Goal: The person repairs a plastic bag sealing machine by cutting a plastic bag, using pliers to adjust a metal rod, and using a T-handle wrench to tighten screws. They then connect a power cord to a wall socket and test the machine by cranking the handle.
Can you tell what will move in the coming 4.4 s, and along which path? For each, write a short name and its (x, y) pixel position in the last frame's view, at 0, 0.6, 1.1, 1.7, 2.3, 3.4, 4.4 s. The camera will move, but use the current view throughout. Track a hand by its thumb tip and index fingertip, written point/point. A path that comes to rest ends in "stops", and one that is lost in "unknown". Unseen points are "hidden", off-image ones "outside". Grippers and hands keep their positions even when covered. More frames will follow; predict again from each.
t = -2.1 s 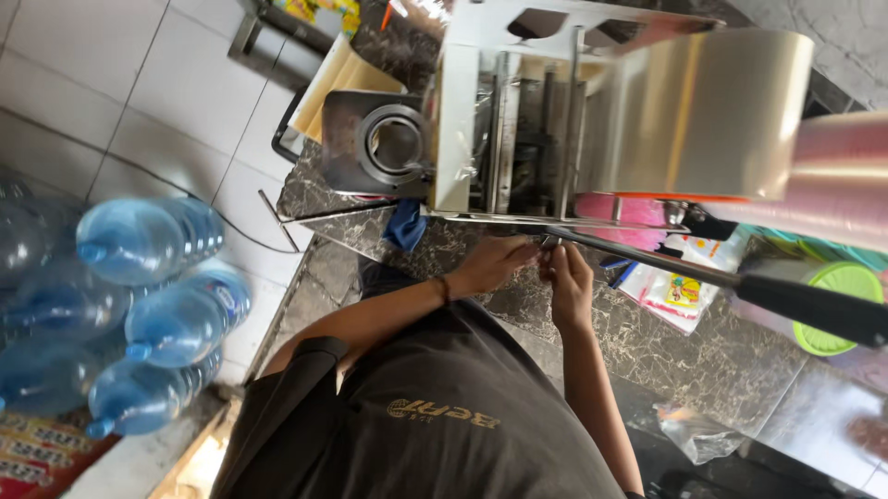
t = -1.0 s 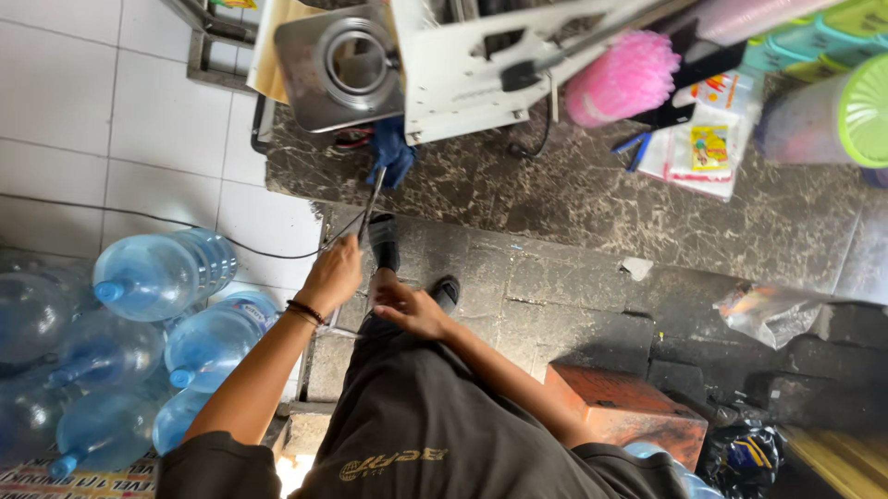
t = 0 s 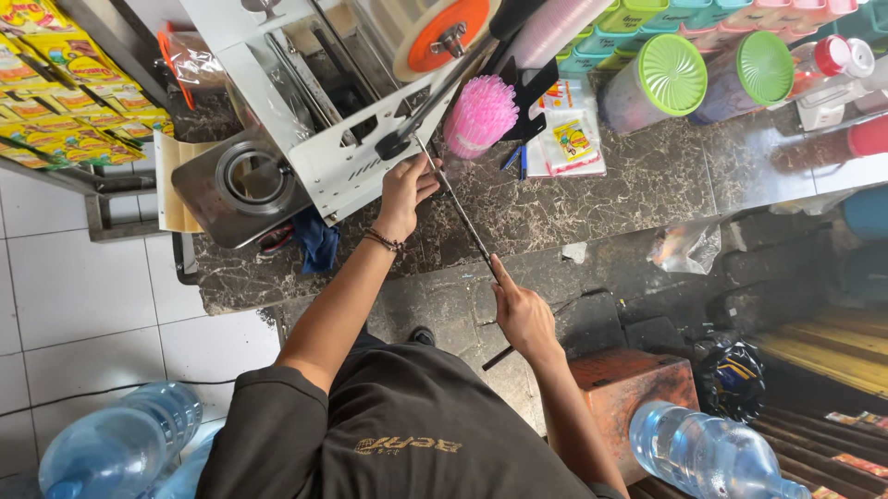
T-handle wrench: (473, 236) (475, 235) (456, 216) (445, 186) hidden hidden (466, 207)
left hand: (424, 154)/(432, 158) (431, 157)/(438, 160) (423, 190)/(421, 185) (368, 129)/(352, 126) (360, 133)/(345, 132) (427, 210)/(418, 203) (436, 190)/(441, 200)
right hand: (496, 292)/(497, 258) (481, 270)/(483, 240) (455, 211)/(455, 196) (423, 156)/(427, 180) (417, 154)/(409, 176) (412, 153)/(410, 154) (388, 164)/(389, 161)

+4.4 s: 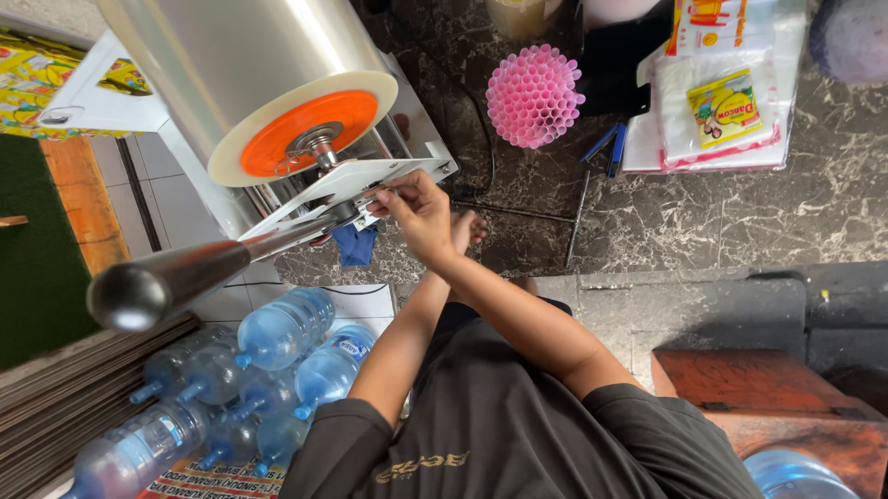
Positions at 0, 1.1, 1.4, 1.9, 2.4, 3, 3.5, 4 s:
small metal bolt: (375, 195) (415, 157) (412, 147) (416, 144) (424, 141) hidden hidden (372, 203)
left hand: (481, 190)/(488, 199) (396, 160)/(398, 162) (401, 156)/(401, 158) (404, 150)/(403, 151) (412, 150)/(408, 147) (381, 197)/(408, 184) (369, 209)/(396, 201) (331, 226)/(368, 211)
right hand: (381, 194)/(386, 188) (416, 145)/(419, 143) (417, 134)/(419, 140) (421, 130)/(423, 131) (436, 125)/(437, 129) (453, 148)/(445, 154) (469, 161)/(462, 170) (380, 202)/(379, 208)

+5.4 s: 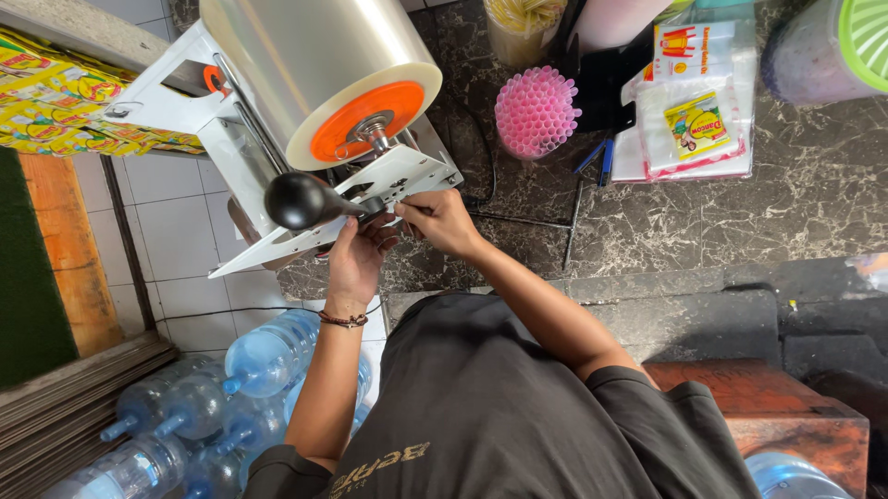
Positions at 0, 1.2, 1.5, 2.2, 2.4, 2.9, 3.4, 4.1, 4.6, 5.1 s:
small metal bolt: (393, 211) (396, 195) (412, 189) (397, 195) (404, 189) (421, 175) (439, 160) (430, 171) hidden hidden
left hand: (349, 218)/(378, 210) (354, 211)/(378, 205) (344, 225)/(377, 220) (355, 244)/(383, 239) (381, 236)/(398, 230) (431, 178)/(433, 179) (430, 170)/(434, 170) (420, 178)/(422, 180) (358, 229)/(310, 215) (323, 192)/(333, 203)
right hand: (397, 203)/(399, 211) (405, 192)/(405, 183) (401, 195)/(408, 187) (387, 203)/(389, 195) (402, 195)/(401, 192) (452, 167)/(449, 156) (457, 146)/(451, 145) (448, 153)/(447, 157) (408, 198)/(405, 193) (384, 204)/(382, 195)

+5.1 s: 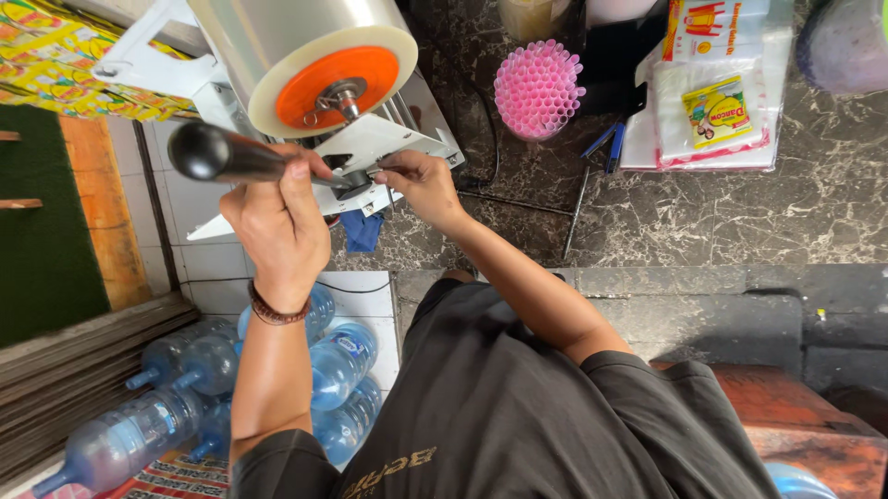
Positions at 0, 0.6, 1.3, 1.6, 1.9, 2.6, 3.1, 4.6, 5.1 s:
small metal bolt: hidden hidden (354, 199) (360, 213) (359, 202) (340, 225) hidden hidden hidden
left hand: (294, 156)/(308, 168) (334, 214)/(341, 212) (341, 215)/(351, 215) (355, 218)/(370, 222) (352, 212)/(364, 223) (349, 230)/(356, 231) (270, 212)/(250, 192) (327, 186)/(365, 184) (330, 183)/(367, 182)
right hand: (380, 177)/(380, 168) (367, 178)/(372, 181) (360, 181)/(363, 179) (349, 190)/(353, 192) (357, 174)/(361, 189) (380, 172)/(378, 161) (381, 182)/(386, 189) (383, 169)/(385, 170) (384, 172)/(381, 162)

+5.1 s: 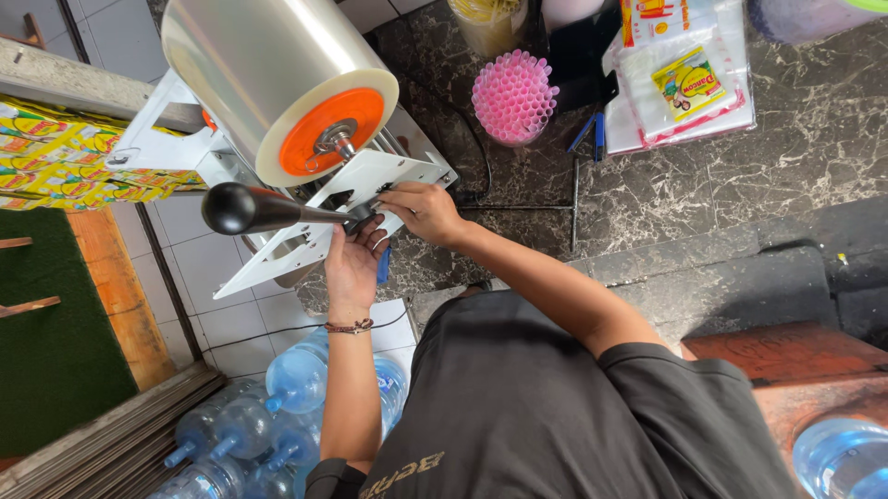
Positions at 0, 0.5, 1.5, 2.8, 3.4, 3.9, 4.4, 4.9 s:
white sealing machine with lever handle and film roll: (305, 152) (305, 152) (305, 152) (305, 152) (223, 201) (235, 204) (237, 203) (250, 187)
left hand: (333, 224)/(368, 216) (336, 223)/(368, 218) (333, 222)/(365, 213) (374, 220)/(388, 212) (405, 195)/(376, 196) (394, 184)/(375, 186) (391, 184)/(357, 156) (376, 185)/(336, 164)
right hand: (382, 203)/(378, 194) (383, 199)/(385, 200) (386, 195)/(387, 195) (436, 226)/(431, 215) (461, 94)/(354, 99) (419, 2)/(339, 81) (393, 27)/(308, 99) (449, 69)/(385, 119)

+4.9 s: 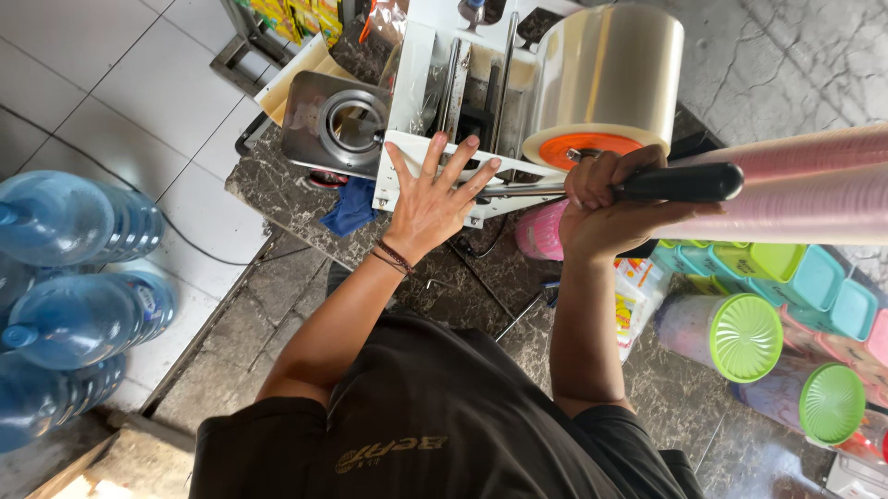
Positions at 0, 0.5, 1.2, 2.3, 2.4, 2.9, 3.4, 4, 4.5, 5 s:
white sealing machine with lever handle and film roll: (486, 114) (463, 128) stops
small metal bolt: hidden hidden (412, 260) (455, 208) (458, 206) (471, 209) (469, 245) (459, 228) hidden hidden
left hand: (471, 189)/(498, 158) (431, 285)/(432, 265) (419, 270)/(417, 263) (435, 218)/(438, 213) (441, 209)/(443, 211) (452, 208)/(454, 210) (471, 249)/(474, 241) (464, 233)/(460, 230) (437, 229)/(435, 222) (426, 228)/(424, 225)
right hand: (698, 229)/(611, 196) (442, 289)/(443, 274) (448, 260)/(451, 258) (475, 210)/(474, 201) (471, 209)/(472, 200) (486, 216)/(484, 214) (490, 229)/(483, 220) (470, 210)/(460, 215) (458, 206)/(455, 208) (486, 213)/(485, 208)

